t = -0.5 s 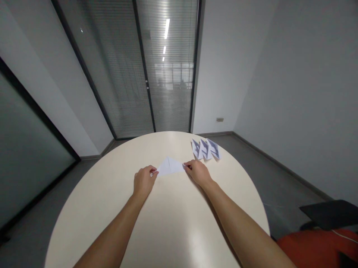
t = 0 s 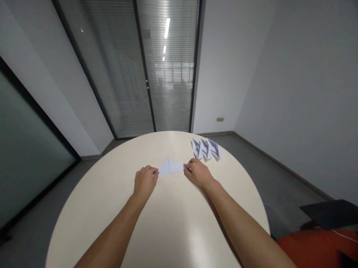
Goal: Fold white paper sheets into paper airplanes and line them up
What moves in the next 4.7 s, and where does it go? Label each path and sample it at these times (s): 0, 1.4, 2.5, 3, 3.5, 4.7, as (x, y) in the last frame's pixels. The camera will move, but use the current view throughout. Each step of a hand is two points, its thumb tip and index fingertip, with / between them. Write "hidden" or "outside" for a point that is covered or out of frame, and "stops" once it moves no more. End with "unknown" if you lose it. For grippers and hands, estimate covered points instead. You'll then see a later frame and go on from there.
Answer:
left hand: (156, 173)/(158, 172) (159, 175)/(157, 179) (158, 175)/(156, 178) (158, 174)/(156, 178) (158, 172)/(157, 167) (166, 177)/(168, 169)
right hand: (186, 169)/(185, 171) (182, 170)/(185, 172) (181, 166)/(184, 170) (187, 167)/(182, 164) (188, 160)/(183, 158) (174, 180)/(170, 178)

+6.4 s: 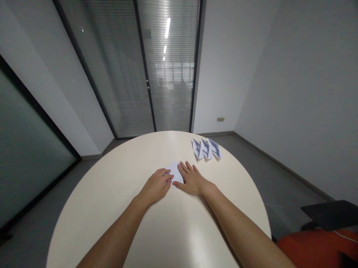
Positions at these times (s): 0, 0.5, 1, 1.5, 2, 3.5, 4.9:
folded white paper: (175, 173) (174, 172) (173, 172) (172, 171) (171, 172) (172, 183) (176, 185)
left hand: (170, 180)/(174, 177) (169, 179)/(173, 173) (168, 178)/(170, 172) (166, 179)/(172, 175) (168, 177)/(171, 178) (163, 174)/(164, 176) (170, 181)/(171, 176)
right hand: (172, 183)/(178, 165) (172, 181)/(177, 165) (171, 186)/(173, 168) (173, 184)/(171, 172) (175, 182)/(172, 177) (180, 174)/(174, 172) (179, 176)/(183, 173)

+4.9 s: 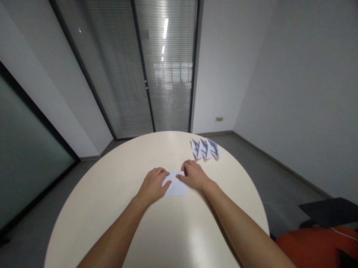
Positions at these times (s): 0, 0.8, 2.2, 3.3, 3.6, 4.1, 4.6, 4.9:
folded white paper: (176, 185) (177, 186) (174, 194) (171, 167) (171, 175) (169, 174) stops
left hand: (169, 181)/(170, 175) (171, 183)/(174, 174) (169, 178)/(171, 177) (160, 170)/(162, 168) (156, 176)/(162, 175) (156, 178)/(162, 176) (160, 175)/(161, 178) (160, 176)/(162, 172)
right hand: (178, 176)/(182, 172) (180, 172)/(179, 172) (172, 176)/(172, 170) (184, 168)/(179, 168) (184, 172)/(174, 170) (182, 174)/(174, 173) (178, 172)/(178, 176) (180, 172)/(176, 169)

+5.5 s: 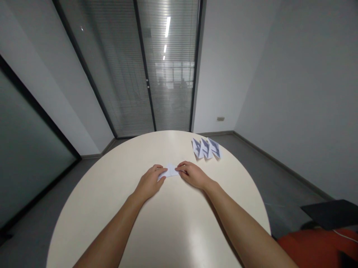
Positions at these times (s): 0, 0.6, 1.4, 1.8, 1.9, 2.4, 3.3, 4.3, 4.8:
right hand: (181, 172)/(174, 171) (176, 175)/(170, 175) (180, 179)/(178, 180) (177, 182)/(174, 181) (179, 180)/(176, 181) (180, 176)/(177, 176) (180, 175)/(177, 173) (180, 167)/(172, 165) (179, 175)/(170, 175)

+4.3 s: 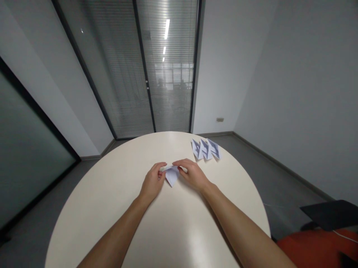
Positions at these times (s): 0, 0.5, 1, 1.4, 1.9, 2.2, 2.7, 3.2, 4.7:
folded white paper: (171, 175) (170, 175) (170, 177) (171, 175) (172, 176) (172, 175) (172, 174) (172, 175) (165, 165)
left hand: (163, 172)/(167, 165) (164, 172)/(165, 169) (165, 177)/(168, 171) (170, 180)/(173, 172) (171, 179)/(172, 171) (170, 179)/(171, 172) (167, 174)/(168, 164) (168, 168)/(170, 167) (144, 159)/(144, 161)
right hand: (179, 168)/(171, 166) (178, 176)/(170, 176) (175, 181)/(170, 176) (174, 183)/(170, 174) (173, 187)/(169, 176) (174, 183)/(172, 178) (174, 178)/(171, 163) (173, 169)/(170, 166) (183, 162)/(179, 158)

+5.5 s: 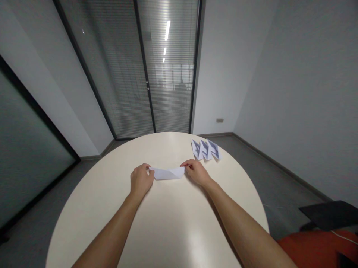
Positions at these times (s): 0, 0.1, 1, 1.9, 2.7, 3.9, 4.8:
folded white paper: (168, 173) (168, 173) (171, 175) (171, 174) (172, 175) (174, 175) (187, 150)
left hand: (150, 170)/(151, 167) (153, 170)/(156, 161) (170, 181)/(173, 170) (170, 178)/(169, 169) (168, 176)/(169, 170) (169, 178)/(169, 172) (165, 175)/(162, 163)
right hand: (188, 167)/(181, 166) (187, 167)/(181, 166) (172, 180)/(171, 168) (177, 177)/(174, 175) (177, 179)/(176, 172) (180, 179)/(181, 171) (193, 164)/(186, 156)

